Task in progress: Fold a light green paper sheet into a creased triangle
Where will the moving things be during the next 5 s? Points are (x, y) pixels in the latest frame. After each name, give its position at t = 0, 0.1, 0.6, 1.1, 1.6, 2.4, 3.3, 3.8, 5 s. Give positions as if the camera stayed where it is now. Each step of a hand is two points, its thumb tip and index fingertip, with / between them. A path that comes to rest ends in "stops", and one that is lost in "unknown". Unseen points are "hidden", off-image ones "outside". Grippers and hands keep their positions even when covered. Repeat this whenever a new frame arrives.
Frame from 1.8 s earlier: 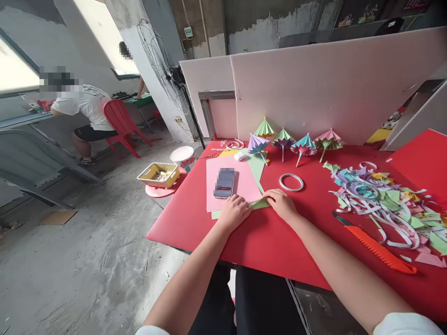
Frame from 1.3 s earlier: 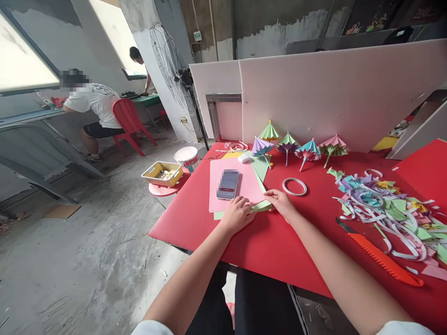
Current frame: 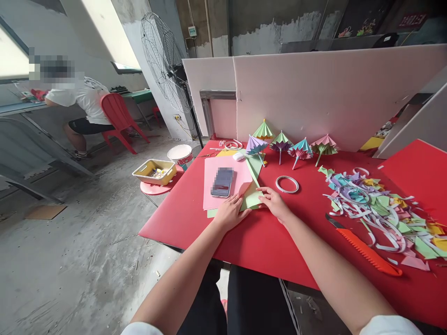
light green paper sheet: (251, 198) (251, 198) (251, 198) (251, 198) (251, 198) (251, 198) (255, 195) (255, 193) (251, 179)
left hand: (250, 209)/(245, 200) (245, 206)/(245, 201) (235, 199)/(239, 196) (237, 198)/(239, 199) (245, 204)/(247, 200) (247, 202)/(247, 202) (253, 209)/(247, 197) (253, 209)/(247, 193) (235, 192)/(230, 202)
right hand: (258, 196)/(256, 190) (258, 196)/(256, 192) (262, 192)/(261, 191) (257, 187)/(256, 188) (272, 188)/(271, 188) (263, 188)/(263, 187) (255, 194)/(255, 193) (257, 192)/(258, 192) (264, 172)/(259, 171)

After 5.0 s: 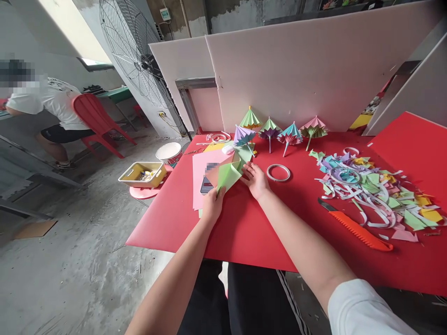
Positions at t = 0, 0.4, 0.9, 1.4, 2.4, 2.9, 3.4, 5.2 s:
light green paper sheet: (230, 175) (234, 178) (242, 185) (239, 184) (401, 238) outside outside (374, 311)
left hand: (224, 188)/(220, 199) (226, 190)/(226, 200) (231, 200)/(238, 197) (228, 199)/(235, 196) (259, 203)/(252, 191) (285, 200)/(262, 186) (315, 198)/(310, 190) unknown
right hand: (252, 163)/(247, 163) (253, 164)/(244, 168) (240, 193)/(242, 198) (240, 194)/(241, 206) outside outside outside outside

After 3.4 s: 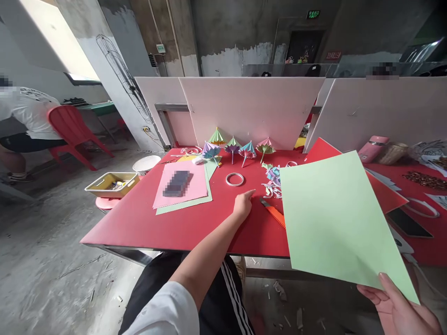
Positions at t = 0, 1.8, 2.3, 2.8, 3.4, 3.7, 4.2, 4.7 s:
light green paper sheet: (335, 223) (247, 233) hidden hidden (219, 229) (215, 231) (215, 216) (211, 229)
white tape roll: (235, 180) (235, 180) (235, 180) (235, 180) (235, 180) (237, 180) (255, 180) (255, 180)
right hand: (373, 273)/(376, 283) (281, 283)/(285, 294) unknown

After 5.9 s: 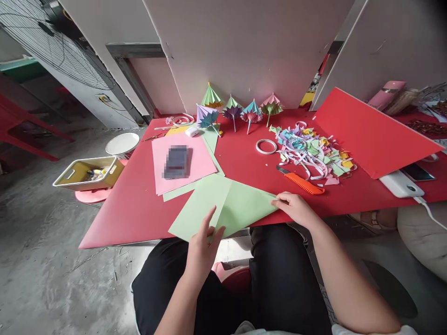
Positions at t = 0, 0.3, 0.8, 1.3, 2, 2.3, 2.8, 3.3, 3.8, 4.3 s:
light green paper sheet: (223, 207) (222, 213) (222, 215) (222, 223) (220, 225) (220, 225) (219, 225) (225, 214) (221, 214) (220, 218)
left hand: (221, 227)/(214, 208) (223, 229)/(220, 214) (234, 226)/(233, 205) (242, 225)/(234, 206) (243, 231)/(241, 204) (243, 230)/(241, 204) (243, 229)/(240, 205) (239, 221)/(239, 204) stops
right hand: (271, 201)/(277, 208) (265, 196)/(271, 201) (262, 196)/(268, 200) (259, 196)/(265, 198) (260, 197)/(265, 198) (260, 197)/(264, 198) (259, 196)/(263, 198) (258, 195)/(262, 196) (264, 195)/(270, 194) (266, 196)/(272, 194)

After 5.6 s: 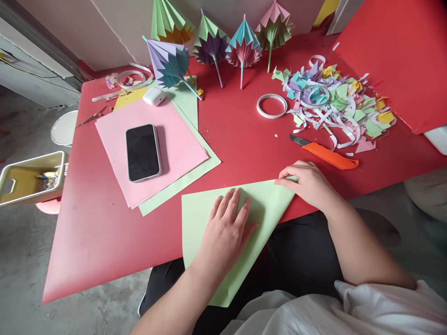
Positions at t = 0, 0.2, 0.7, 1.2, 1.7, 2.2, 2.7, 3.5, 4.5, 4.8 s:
right hand: (277, 180)/(281, 182) (277, 179)/(282, 182) (277, 181)/(282, 182) (277, 181)/(284, 182) (277, 180)/(283, 182) (276, 180)/(283, 181) (284, 178)/(286, 171) (285, 176)/(286, 175) (295, 174)/(294, 171) (293, 173)/(293, 169)

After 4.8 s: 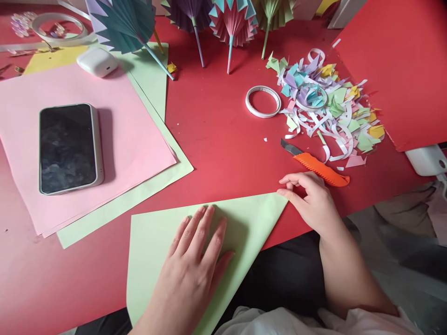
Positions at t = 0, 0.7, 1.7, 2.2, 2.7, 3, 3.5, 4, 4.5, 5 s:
light green paper sheet: (194, 259) (196, 259) (201, 264) (201, 265) (201, 265) (200, 265) (195, 261) stops
right hand: (281, 188)/(282, 184) (280, 188)/(281, 188) (274, 193)/(282, 196) (273, 193)/(282, 196) (273, 192)/(283, 197) (273, 192)/(282, 195) (279, 188)/(286, 183) (303, 182)/(298, 181) (276, 194)/(285, 191) (280, 193)/(288, 192)

